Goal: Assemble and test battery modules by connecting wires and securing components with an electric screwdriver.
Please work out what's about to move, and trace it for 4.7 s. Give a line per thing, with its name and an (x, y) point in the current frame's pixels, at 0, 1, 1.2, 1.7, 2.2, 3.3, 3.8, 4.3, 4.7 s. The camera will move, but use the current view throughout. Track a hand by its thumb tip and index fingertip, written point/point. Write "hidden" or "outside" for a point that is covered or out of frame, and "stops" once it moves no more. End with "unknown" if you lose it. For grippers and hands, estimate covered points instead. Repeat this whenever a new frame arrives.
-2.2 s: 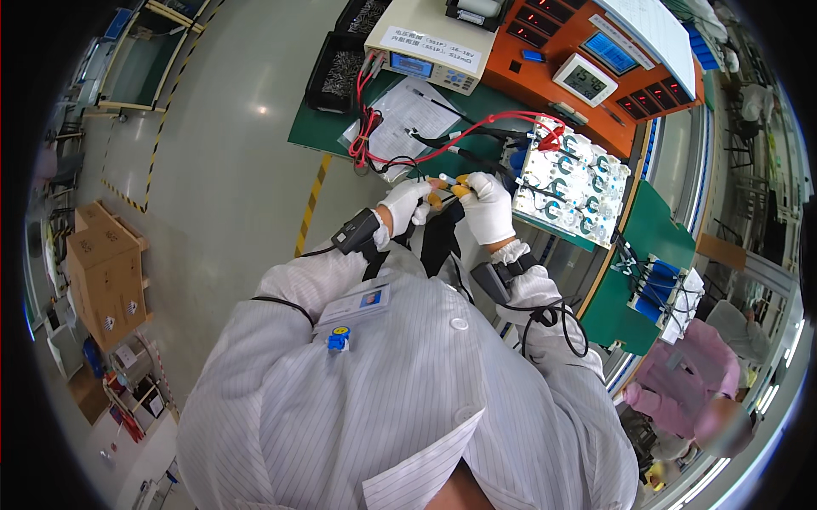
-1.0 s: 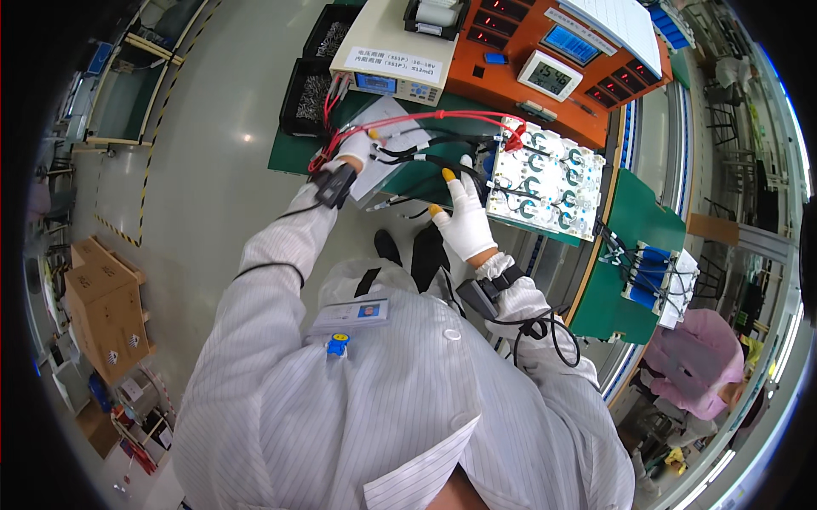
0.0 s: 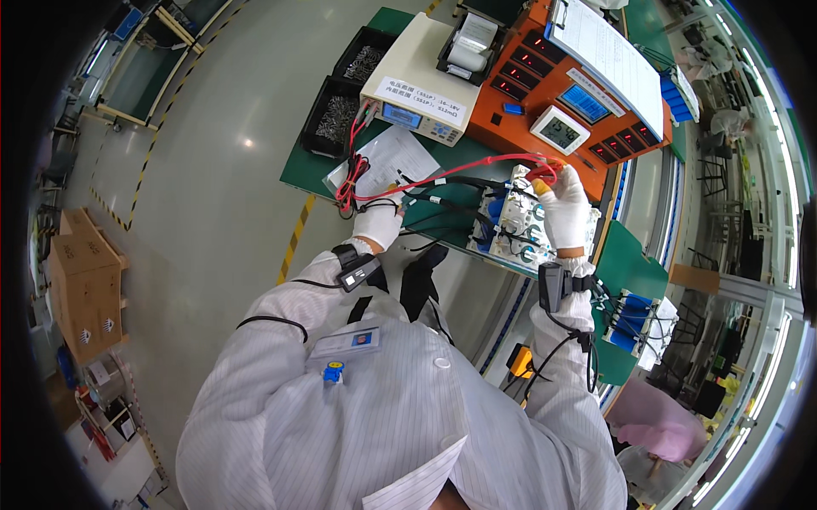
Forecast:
black test lead with probe: (383, 201) (390, 212) (392, 205) (392, 197) (392, 163) (379, 166) (379, 165) (375, 165) (369, 173)
left hand: (401, 214)/(393, 209) (419, 229)/(414, 222) (425, 226)/(422, 227) (420, 212)/(418, 213) (426, 166)/(424, 167) (397, 156)/(404, 171) (395, 153)/(402, 172) (388, 153)/(393, 168) (390, 174)/(390, 184)
right hand: (533, 182)/(546, 161) (434, 237)/(434, 221) (439, 233)/(436, 224) (435, 226)/(438, 217) (440, 239)/(432, 230) (436, 235)/(440, 232) (441, 235)/(440, 229) stops

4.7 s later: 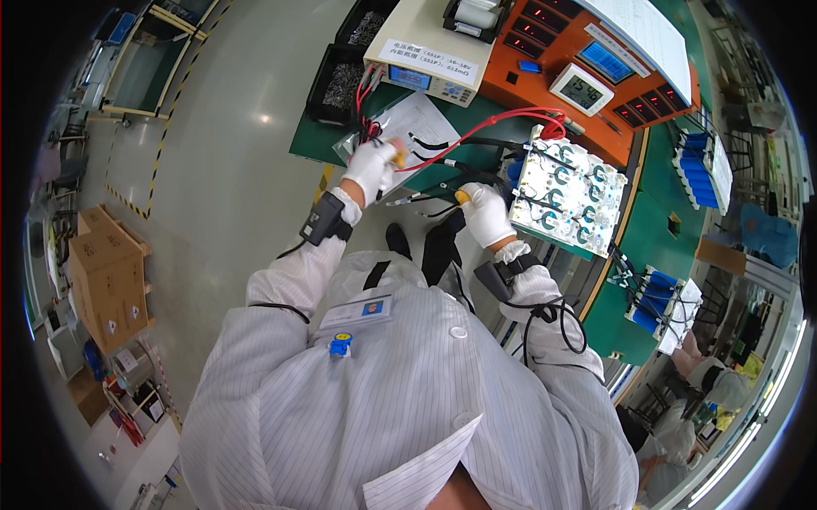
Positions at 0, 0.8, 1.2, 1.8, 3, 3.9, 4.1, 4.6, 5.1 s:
red test lead with clip: (463, 138) (463, 138) (463, 138) (463, 138) (453, 113) (324, 197) (324, 203) (353, 133) (346, 155)
black test lead with probe: (375, 140) (408, 154) (408, 153) (405, 159) (390, 164) (297, 203) (308, 206) (348, 151) (345, 170)
small blue stamp: (530, 66) (530, 66) (530, 66) (530, 66) (530, 66) (515, 77) (512, 80) (451, 193) (427, 185)
black battery wire with connector: (439, 196) (453, 191) (454, 188) (454, 189) hidden (433, 180) (433, 180) (433, 180) hidden
left hand: (398, 140)/(399, 150) (442, 180)/(444, 179) (439, 176)/(444, 180) (437, 189)/(445, 181) (409, 170)/(444, 174) (292, 245)/(285, 243) (300, 246)/(293, 239) (369, 190)/(379, 179) (403, 195)/(408, 181)
right hand: (461, 200)/(461, 193) (464, 196)/(460, 187) (461, 195)/(458, 187) (463, 197)/(463, 187) (540, 143)/(539, 118) (525, 74)/(525, 72) (516, 87)/(521, 77) (442, 203)/(450, 187) (425, 192)/(433, 178)

